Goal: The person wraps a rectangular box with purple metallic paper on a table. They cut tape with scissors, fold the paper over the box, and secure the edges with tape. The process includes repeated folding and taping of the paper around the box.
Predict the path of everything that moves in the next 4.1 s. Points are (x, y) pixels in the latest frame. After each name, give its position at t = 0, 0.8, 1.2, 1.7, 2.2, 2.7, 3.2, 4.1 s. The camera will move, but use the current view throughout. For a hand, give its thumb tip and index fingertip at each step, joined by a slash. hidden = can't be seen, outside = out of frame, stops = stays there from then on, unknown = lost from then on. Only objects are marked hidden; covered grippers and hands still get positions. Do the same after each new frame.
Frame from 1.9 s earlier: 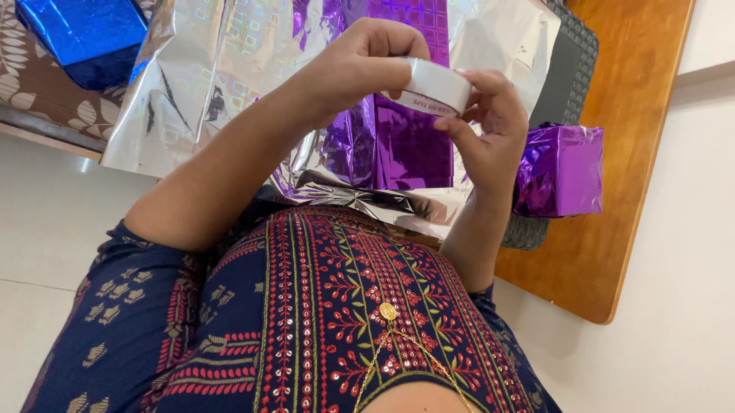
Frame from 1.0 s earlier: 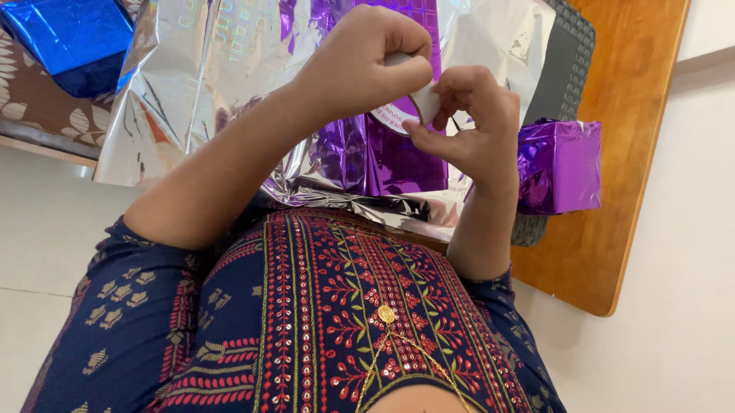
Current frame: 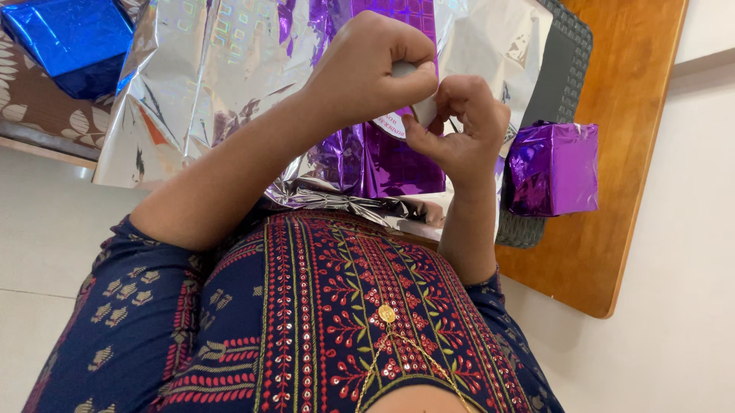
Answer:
roll of clear tape: (404, 101) (402, 99) (404, 102) (403, 100) (399, 92) (398, 94) (393, 92) (417, 93)
left hand: (424, 69)/(397, 74) (421, 67)/(393, 70) (427, 73)/(401, 74) (429, 72)/(406, 76) (428, 61)/(396, 64) (423, 62)/(399, 66) (414, 48)/(390, 61) (443, 109)/(453, 38)
right hand: (405, 112)/(437, 97) (415, 125)/(450, 95) (432, 96)/(445, 88) (437, 97)/(447, 96) (444, 125)/(465, 112) (427, 91)/(460, 85) (438, 110)/(507, 98) (473, 70)/(565, 42)

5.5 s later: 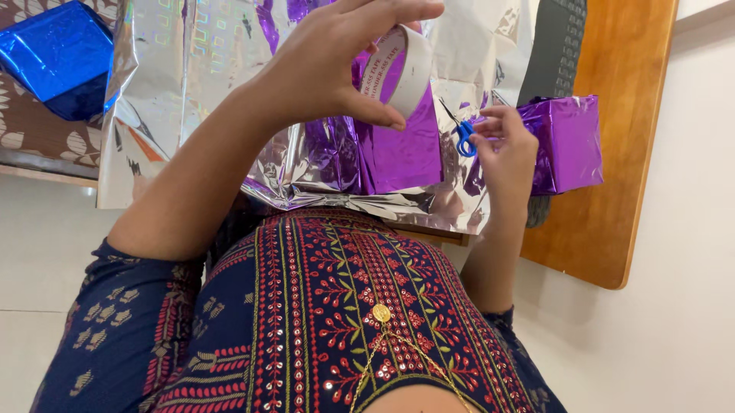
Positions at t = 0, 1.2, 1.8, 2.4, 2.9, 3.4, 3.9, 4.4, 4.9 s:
small blue-handled scissors: (462, 131) (474, 110) (458, 91) (451, 81) (453, 78) (453, 77) (449, 78) (485, 91) (455, 116)
left hand: (398, 128)/(421, 8) (391, 132)/(424, 21) (386, 132)/(435, 20) (381, 129)/(436, 16) (385, 123)/(436, 15) (383, 122)/outside (381, 119)/outside (383, 125)/outside (387, 137)/outside
right hand: (475, 131)/(485, 110) (472, 126)/(507, 87) (487, 124)/(473, 80) (464, 105)/(463, 70) (469, 95)/(493, 49) (465, 92)/(495, 38) (452, 105)/(508, 57) (484, 96)/(498, 79) (465, 98)/(470, 80)

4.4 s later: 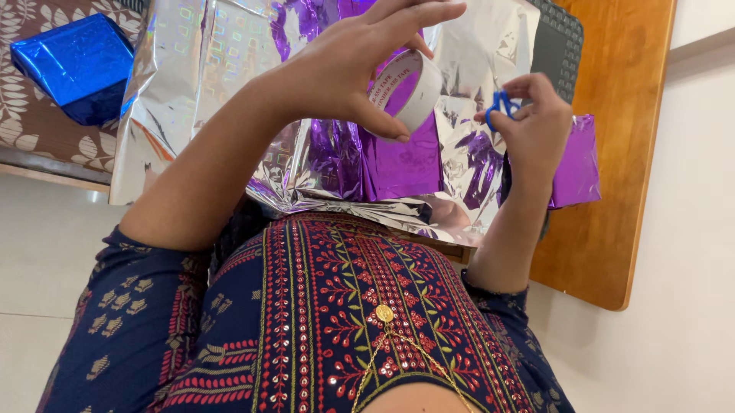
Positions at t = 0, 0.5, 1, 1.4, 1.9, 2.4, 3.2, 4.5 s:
roll of clear tape: (405, 94) (408, 97) (413, 103) (414, 106) (414, 108) (459, 121) hidden hidden
small blue-handled scissors: (498, 106) (466, 130) stops
left hand: (399, 135)/(450, 8) (402, 147)/(454, 19) (406, 146)/(463, 23) (409, 145)/(466, 32) (409, 148)/(467, 34) (437, 139)/(548, 71) (428, 138)/(512, 128) (390, 55)/(411, 34)
right hand: (495, 111)/(508, 96) (476, 113)/(481, 96) (454, 81)/(493, 39) (450, 94)/(499, 45) (448, 112)/(507, 96) (490, 137)/(558, 122) (478, 164)/(514, 151) (419, 59)/outside

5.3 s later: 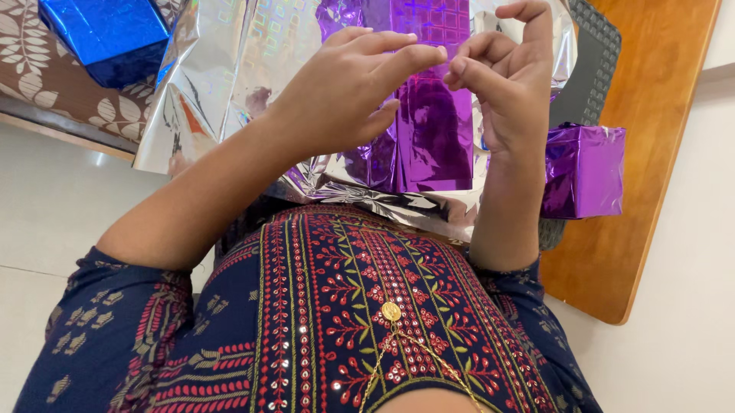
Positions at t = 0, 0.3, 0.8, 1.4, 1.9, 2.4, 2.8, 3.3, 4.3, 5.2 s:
small piece of clear tape: (449, 62) (439, 63) (421, 91) (411, 95) (409, 95) (401, 94) hidden hidden hidden hidden
left hand: (395, 105)/(436, 51) (392, 102)/(417, 65) (388, 62)/(397, 31) (384, 113)/(407, 56) (383, 113)/(404, 54) (384, 117)/(402, 58) (397, 80)/(392, 57) (396, 81)/(392, 55) (398, 101)/(394, 60) (399, 140)/(410, 120)
right hand: (459, 60)/(501, 17) (455, 60)/(490, 16) (433, 83)/(440, 28) (421, 84)/(425, 25) (413, 84)/(417, 23) (408, 91)/(421, 23) (404, 82)/(421, 25) (410, 85)/(429, 32) (414, 87)/(451, 75) (469, 114)/(493, 83)

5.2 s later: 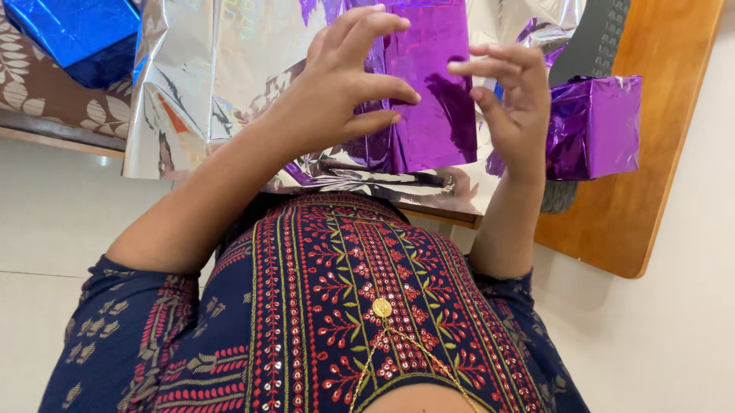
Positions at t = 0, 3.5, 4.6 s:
roll of clear tape: (471, 102) (471, 102) (544, 73)
long box partly wrapped in purple paper: (427, 86) (440, 79) (465, 109)
left hand: (391, 123)/(402, 101) (431, 69)/(466, 33) unknown
right hand: (465, 87)/(489, 51) (460, 102)/(504, 77) (562, 93)/(615, 36)

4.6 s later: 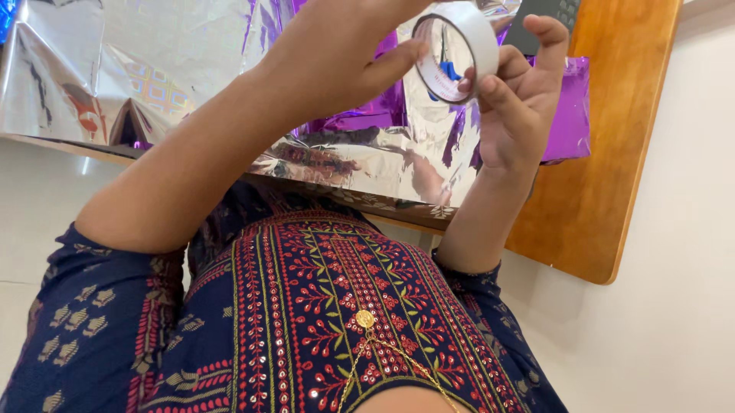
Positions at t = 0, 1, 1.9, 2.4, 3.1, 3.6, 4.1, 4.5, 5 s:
roll of clear tape: (455, 53) (406, 58) (420, 74) (413, 79) (417, 76) (425, 80) (425, 83) stops
small blue-handled scissors: (448, 69) (448, 69) (448, 69) (448, 69) (448, 69) (470, 87) (486, 82) (520, 105) (545, 59)
right hand: (482, 78)/(529, 25) (426, 99)/(458, 72) (441, 91)/(489, 65) (474, 79)/(516, 23) (487, 66)/(514, 14) (460, 98)/(486, 74) (471, 89)/(504, 67) (498, 133)/(506, 92) (493, 73)/(528, 32)

